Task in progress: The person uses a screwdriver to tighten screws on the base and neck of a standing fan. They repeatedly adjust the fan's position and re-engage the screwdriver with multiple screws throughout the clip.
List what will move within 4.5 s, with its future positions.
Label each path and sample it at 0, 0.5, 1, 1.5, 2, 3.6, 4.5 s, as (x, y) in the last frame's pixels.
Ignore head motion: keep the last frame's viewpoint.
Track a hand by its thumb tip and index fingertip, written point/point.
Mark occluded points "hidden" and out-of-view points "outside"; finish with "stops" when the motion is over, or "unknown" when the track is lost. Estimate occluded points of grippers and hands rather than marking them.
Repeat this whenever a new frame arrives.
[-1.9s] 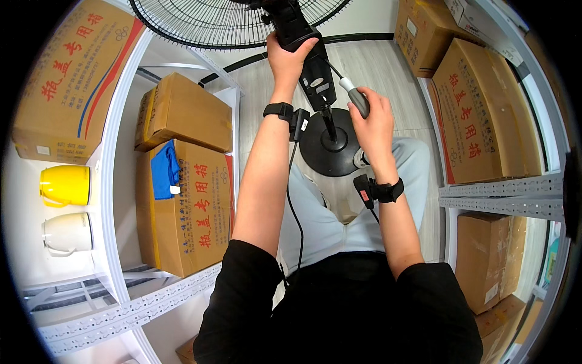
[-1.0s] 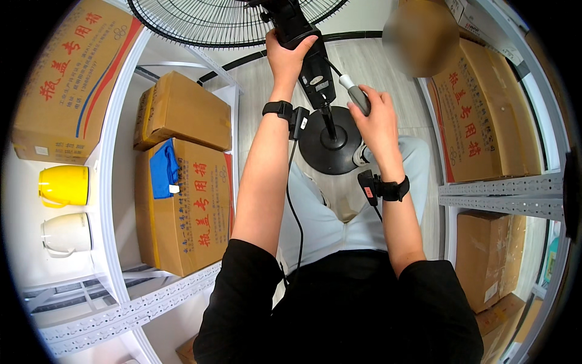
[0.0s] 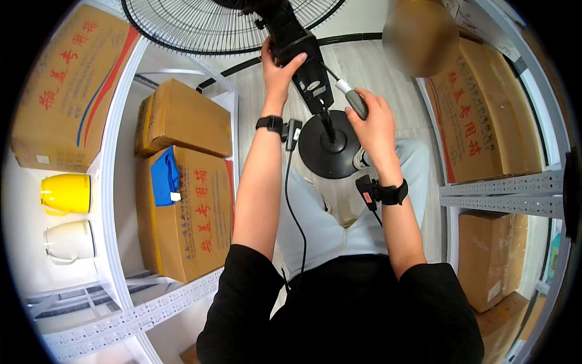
gray and white screwdriver: (346, 88) (344, 86) (341, 86) (343, 109) (319, 105) stops
left hand: (304, 56)/(275, 39) (305, 63)/(287, 46) (301, 57)/(286, 43) unknown
right hand: (352, 106)/(360, 88) (352, 95)/(354, 94) (345, 99)/(349, 93) (346, 124)/(354, 113) (324, 123)/(333, 106) (323, 124)/(332, 107) (326, 109)/(320, 110)

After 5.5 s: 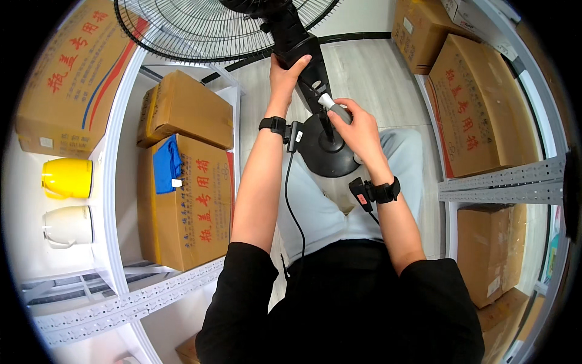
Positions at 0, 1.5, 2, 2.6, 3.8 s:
gray and white screwdriver: (328, 103) (335, 115) (328, 114) (332, 113) (354, 105)
right hand: (331, 113)/(337, 101) (339, 125)/(343, 115) (333, 125)/(337, 113) (336, 119)/(342, 114) (359, 111)/(365, 109)

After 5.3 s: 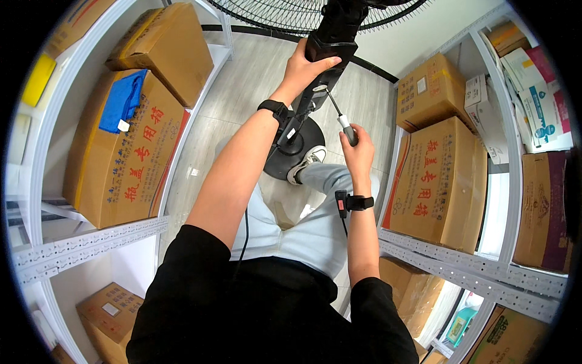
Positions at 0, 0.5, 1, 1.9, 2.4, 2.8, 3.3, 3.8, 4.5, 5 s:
gray and white screwdriver: (344, 122) (341, 122) (343, 122) (341, 121) (342, 121) (338, 145) (310, 145) (306, 143) stops
right hand: (342, 132)/(351, 125) (340, 134)/(350, 127) (342, 132)/(349, 127) (350, 126)/(342, 131) (340, 131)/(348, 129) (336, 153)/(341, 151) (311, 154)/(316, 151) (306, 149)/(306, 149) stops

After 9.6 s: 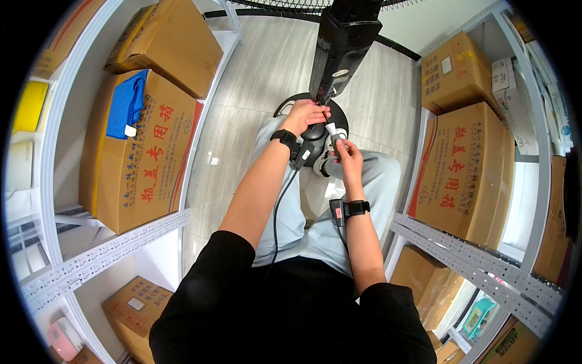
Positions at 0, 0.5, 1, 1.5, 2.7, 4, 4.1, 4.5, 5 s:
black standing fan: (345, 47) (343, 47) (337, 45) (334, 44) (334, 43) (334, 42) (335, 42) (347, 47) (347, 41)
gray and white screwdriver: (332, 130) (332, 132) (356, 129) (352, 123) (352, 123) (354, 127) (357, 132) (383, 123) (390, 131)
left hand: (324, 106)/(323, 105) (324, 108)/(322, 106) (322, 103)/(311, 92) (321, 103)/(312, 91) (321, 103)/(314, 91) (318, 103)/(301, 79) (320, 97)/(300, 69) (351, 49)/(315, 13) (369, 23)/(341, 8)
right hand: (338, 141)/(340, 140) (334, 143)/(337, 140) (357, 140)/(362, 137) (351, 137)/(359, 129) (357, 132)/(359, 131) (358, 138)/(358, 136) (363, 142)/(362, 140) (389, 145)/(389, 137) (396, 156)/(392, 146)

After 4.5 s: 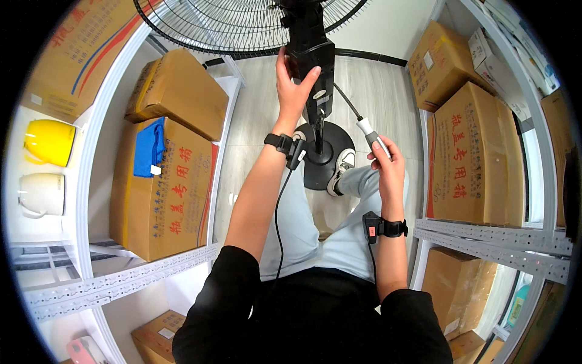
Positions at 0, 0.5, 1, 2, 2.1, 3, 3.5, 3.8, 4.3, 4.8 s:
black standing fan: (316, 70) (313, 65) (314, 67) (304, 69) (308, 68) (320, 68) (313, 70) (313, 72) (315, 68) (324, 72)
gray and white screwdriver: (366, 126) (368, 131) (378, 132) (459, 175) (463, 180) (463, 193) (466, 191) (430, 164) (344, 135) (342, 145)
left hand: (319, 71)/(284, 49) (324, 44)/(301, 39) (325, 48)/(302, 44) (305, 48)/(278, 38) (308, 48)/(281, 37) (319, 58)/(297, 42) (318, 59)/(294, 41) (316, 70)/(286, 46) (305, 108)/(294, 94) (307, 124)/(304, 117)
right hand: (374, 144)/(375, 138) (378, 150)/(375, 143) (387, 151)/(373, 151) (456, 193)/(446, 179) (458, 197)/(448, 182) (456, 206)/(450, 198) (462, 204)/(454, 197) (428, 180)/(420, 176) (348, 152)/(355, 146) (347, 159)/(351, 153)

